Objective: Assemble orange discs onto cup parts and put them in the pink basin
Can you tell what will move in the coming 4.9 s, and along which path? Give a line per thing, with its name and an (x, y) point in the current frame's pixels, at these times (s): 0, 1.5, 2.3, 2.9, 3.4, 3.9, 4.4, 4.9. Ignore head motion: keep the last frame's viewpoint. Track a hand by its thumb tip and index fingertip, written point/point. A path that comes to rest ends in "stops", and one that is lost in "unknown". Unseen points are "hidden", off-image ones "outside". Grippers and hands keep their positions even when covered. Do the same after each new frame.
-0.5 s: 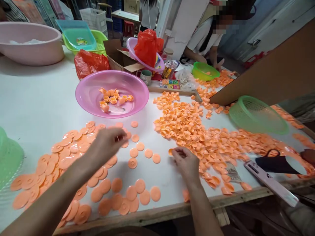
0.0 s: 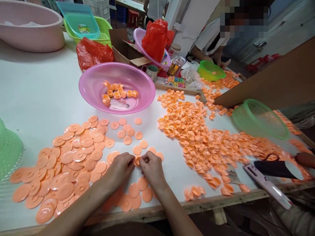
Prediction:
orange cup part: hidden (158, 161) (142, 178) (130, 175) (131, 174) (121, 174) hidden hidden
orange disc: hidden hidden (131, 179) (128, 178) (130, 176) (119, 176) hidden hidden
left hand: (131, 162)/(133, 167) (122, 177)/(124, 180) (129, 182)/(129, 179) (128, 179)/(131, 171) (129, 176)/(127, 183) (116, 173)/(119, 172) (87, 108)/(89, 105) (128, 159)/(131, 161)
right hand: (141, 158)/(142, 161) (160, 159)/(159, 161) (145, 174)/(145, 176) (134, 175)/(134, 178) (133, 175)/(134, 182) (151, 165)/(148, 163) (172, 137)/(172, 139) (172, 142)/(168, 141)

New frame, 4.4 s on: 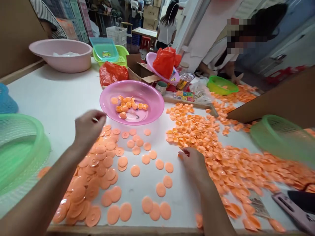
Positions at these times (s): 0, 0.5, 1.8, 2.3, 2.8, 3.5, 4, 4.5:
orange cup part: hidden (177, 159) (126, 151) (62, 86) (62, 86) (62, 86) (62, 86) (83, 79)
orange disc: hidden (138, 169) (125, 152) (62, 86) (62, 86) (62, 86) (62, 86) (83, 79)
orange cup part: hidden hidden hidden hidden (168, 145) (151, 158) hidden hidden
left hand: (105, 119)/(106, 116) (135, 170)/(138, 172) (118, 150)/(119, 154) (119, 137)/(116, 126) (136, 153)/(140, 147) (108, 122)/(107, 118) unknown
right hand: (180, 151)/(180, 152) (181, 156)/(176, 155) (158, 145)/(155, 145) (174, 145)/(172, 141) (170, 147)/(169, 147) (151, 156)/(152, 163) unknown

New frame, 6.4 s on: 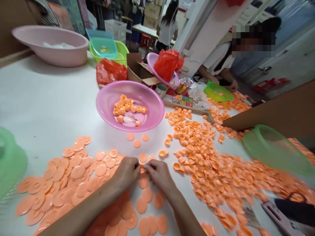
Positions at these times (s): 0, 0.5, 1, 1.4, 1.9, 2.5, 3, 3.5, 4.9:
orange cup part: hidden (163, 154) (141, 157) (133, 159) (136, 158) (133, 154) (132, 155) (135, 153) hidden
orange disc: hidden hidden (125, 156) (129, 160) (132, 161) (130, 156) (131, 156) (134, 154) hidden
left hand: (137, 164)/(135, 170) (118, 136)/(120, 138) (124, 157)/(128, 157) (127, 160)/(129, 156) (131, 163)/(131, 154) (130, 157)/(130, 153) (128, 154)/(130, 156) (129, 147)/(130, 152) (124, 153)/(123, 157)
right hand: (149, 161)/(148, 165) (165, 153)/(162, 154) (144, 156)/(143, 156) (137, 156)/(135, 158) (140, 156)/(139, 158) (136, 152)/(136, 155) (135, 153)/(134, 156) (159, 149)/(152, 144) (130, 153)/(127, 155)

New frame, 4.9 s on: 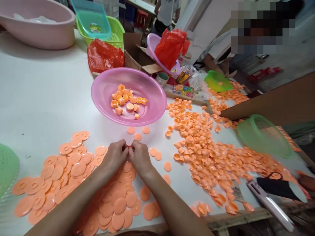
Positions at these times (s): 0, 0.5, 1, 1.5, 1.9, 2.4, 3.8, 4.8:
orange cup with disc: (129, 148) (118, 95) hidden hidden hidden hidden hidden hidden
orange cup part: hidden (167, 136) (142, 163) (145, 166) (133, 169) (133, 165) hidden hidden
orange disc: hidden hidden (128, 155) (134, 169) (132, 170) (133, 167) hidden hidden
left hand: (126, 148)/(126, 152) (123, 106)/(123, 103) (128, 157)/(131, 156) (132, 171)/(132, 171) (131, 170)/(131, 171) (131, 168)/(129, 173) (142, 198)/(139, 201) (141, 199)/(139, 206)
right hand: (132, 147)/(129, 150) (170, 134)/(167, 133) (144, 164)/(142, 162) (148, 166)/(147, 168) (137, 166)/(137, 170) (136, 167)/(135, 171) (151, 200)/(149, 202) (147, 198)/(147, 205)

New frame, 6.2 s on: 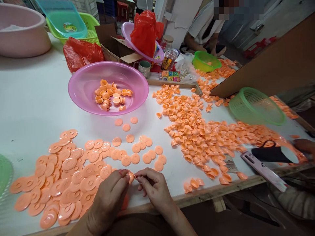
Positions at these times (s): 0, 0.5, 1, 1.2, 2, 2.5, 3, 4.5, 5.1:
orange cup part: (131, 177) (135, 178) (135, 180) (134, 168) hidden hidden hidden hidden hidden
orange disc: (130, 177) (136, 174) (135, 176) (135, 165) hidden hidden hidden hidden hidden
orange cup part: hidden hidden hidden hidden (154, 156) (139, 168) (128, 167) hidden hidden
orange disc: hidden hidden hidden hidden (126, 160) (129, 169) (125, 168) hidden hidden
orange cup part: hidden hidden hidden hidden hidden hidden hidden (159, 140) (123, 151)
left hand: (126, 183)/(132, 179) (132, 180)/(136, 171) (132, 181)/(136, 176) (132, 168)/(131, 162) (119, 161)/(124, 157) (123, 170)/(125, 170) (126, 168)/(128, 170) (124, 152)/(129, 155) (119, 153)/(119, 154)
right hand: (138, 176)/(133, 177) (137, 181)/(133, 171) (138, 182)/(131, 180) (144, 166)/(139, 163) (157, 155)/(155, 156) (141, 166)/(141, 169) (133, 166)/(133, 170) (158, 137)/(157, 133) (128, 150)/(124, 150)

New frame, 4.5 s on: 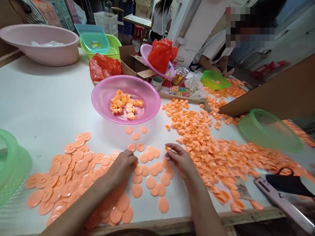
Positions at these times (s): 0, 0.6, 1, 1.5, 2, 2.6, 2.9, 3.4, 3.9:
orange cup part: (168, 152) (131, 159) (127, 157) (128, 159) hidden hidden hidden hidden hidden
orange cup part: hidden (164, 152) (164, 152) (164, 152) (168, 155) (132, 156) (127, 156) stops
left hand: (132, 161)/(136, 164) (126, 161)/(126, 161) (125, 159)/(128, 161) (124, 159)/(127, 163) (117, 136)/(116, 138) (123, 158)/(125, 155) (122, 159)/(125, 164) (124, 157)/(124, 161) (126, 160)/(126, 156)
right hand: (167, 149)/(165, 145) (136, 158)/(133, 158) (133, 159)/(130, 160) (134, 157)/(130, 158) (169, 153)/(167, 152) (135, 155)/(135, 158) (131, 156)/(131, 160) stops

